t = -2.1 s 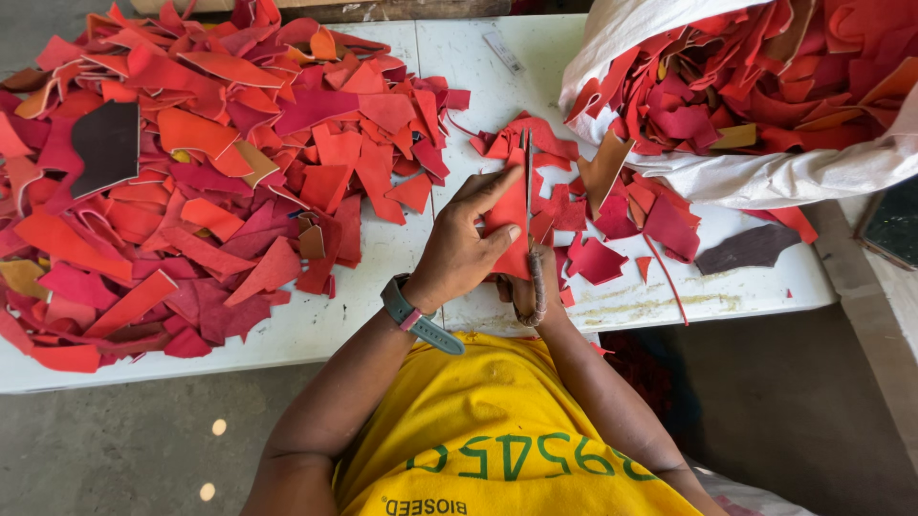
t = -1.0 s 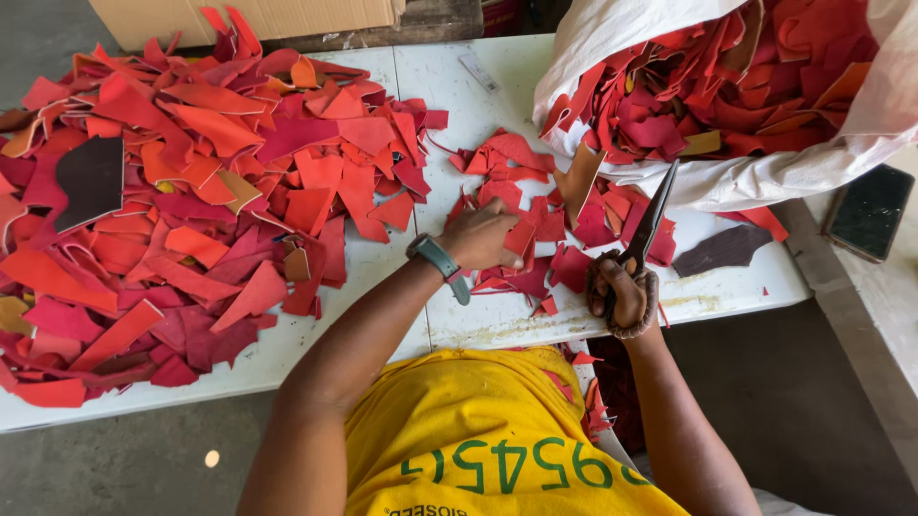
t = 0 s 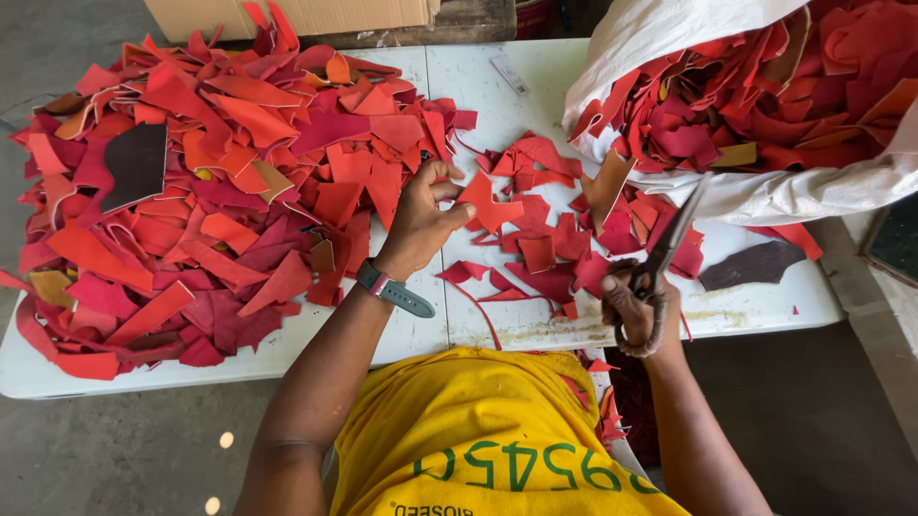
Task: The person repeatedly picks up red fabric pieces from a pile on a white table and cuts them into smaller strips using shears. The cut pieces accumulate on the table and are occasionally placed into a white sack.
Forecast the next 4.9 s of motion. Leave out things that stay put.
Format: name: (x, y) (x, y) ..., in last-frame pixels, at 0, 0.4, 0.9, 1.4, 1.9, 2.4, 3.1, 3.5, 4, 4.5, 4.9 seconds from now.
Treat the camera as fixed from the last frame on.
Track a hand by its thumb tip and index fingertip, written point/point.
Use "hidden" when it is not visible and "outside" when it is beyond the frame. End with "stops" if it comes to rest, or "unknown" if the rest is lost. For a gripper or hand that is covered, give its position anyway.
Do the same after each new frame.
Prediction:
metal shears with wrapped handle: (654, 264) (579, 278) (541, 290) (533, 276) (532, 272) (532, 273) (547, 266) (505, 280) (516, 263) (568, 238) (521, 259)
jagged red fabric piece: (488, 204) (478, 174) (485, 175) (504, 188) (500, 190) (500, 190) (449, 181) (469, 180) (495, 197) (490, 210) (493, 181)
left hand: (467, 214)/(461, 189) (472, 196)/(451, 141) (470, 181)/(454, 175) (484, 191)/(462, 131) (487, 212)/(462, 163) (502, 223)/(489, 202) (439, 193)/(428, 170) (454, 192)/(437, 201) (492, 210)/(479, 216) (480, 210)/(470, 171) (501, 198)/(500, 158)
right hand: (609, 279)/(608, 295) (553, 305)/(551, 312) (525, 320)/(517, 318) (514, 292)/(513, 307) (513, 289)/(510, 306) (514, 291)/(510, 303) (529, 285)/(516, 290) (494, 304)/(487, 308) (497, 281)/(499, 304) (543, 259)/(528, 262) (501, 285)/(493, 283)

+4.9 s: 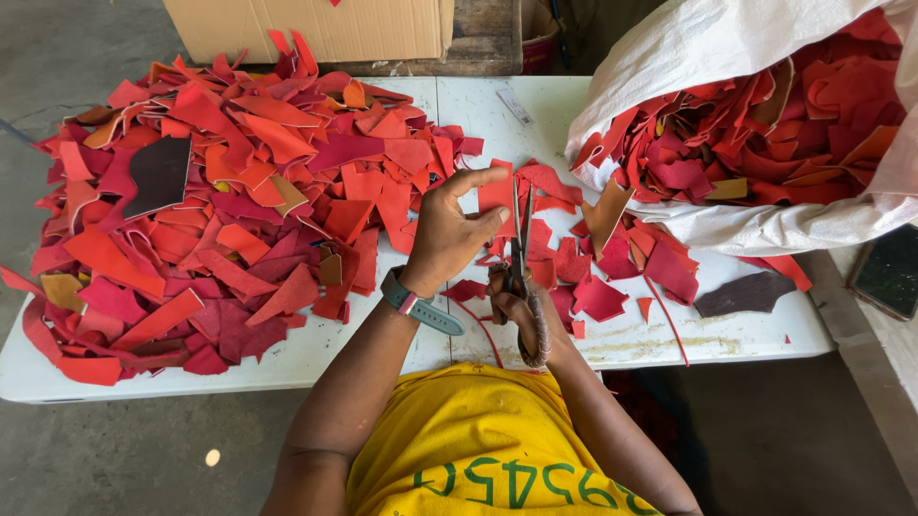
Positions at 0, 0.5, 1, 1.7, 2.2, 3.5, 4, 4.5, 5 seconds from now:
metal shears with wrapped handle: (519, 271) (516, 276) (519, 274) (572, 256) (631, 278) (601, 251) (582, 258) (573, 258) (555, 270)
jagged red fabric piece: (496, 195) (491, 188) (500, 198) (459, 176) hidden hidden hidden hidden hidden
notched red-orange fabric piece: hidden hidden hidden hidden hidden (524, 213) (483, 227) (479, 235) (483, 240)
left hand: (503, 211)/(503, 173) (500, 205)/(497, 159) (507, 211)/(507, 171) (472, 176)/(474, 146) (501, 222)/(500, 200) (507, 209)/(495, 155) (461, 222)/(470, 210) (458, 213)/(468, 213) (467, 223)/(479, 217)
right hand: (500, 295)/(492, 293) (499, 298)/(498, 299) (501, 300)/(503, 303) (547, 269)/(543, 289) (603, 293)/(600, 314) (532, 268)/(532, 265) (548, 284)/(535, 269) (538, 287)/(528, 273) (495, 298)/(497, 287)

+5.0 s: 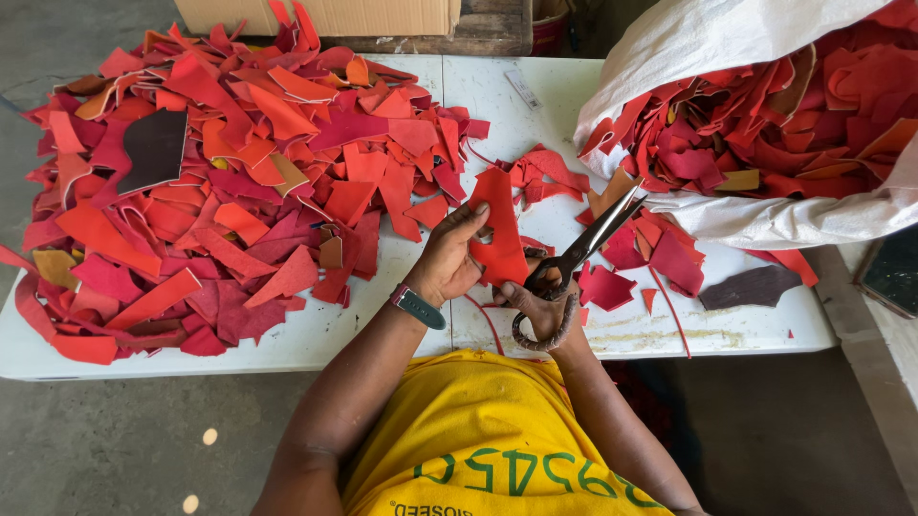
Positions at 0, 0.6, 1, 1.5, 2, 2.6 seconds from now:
metal shears with wrapped handle: (571, 259) (599, 248) (583, 258) (540, 267) (506, 267) (505, 264)
notched red-orange fabric piece: (498, 226) (528, 274) (481, 211) (464, 201) (484, 204) (470, 195)
left hand: (481, 208)/(494, 202) (508, 277)/(512, 254) (468, 221)/(473, 189) (457, 209)/(460, 181) (482, 236)/(482, 182) (470, 223)/(467, 183)
right hand: (508, 286)/(510, 275) (556, 276)/(550, 267) (547, 273)/(540, 286) (511, 285)/(507, 295) (485, 283)/(494, 298) (485, 286)/(494, 300)

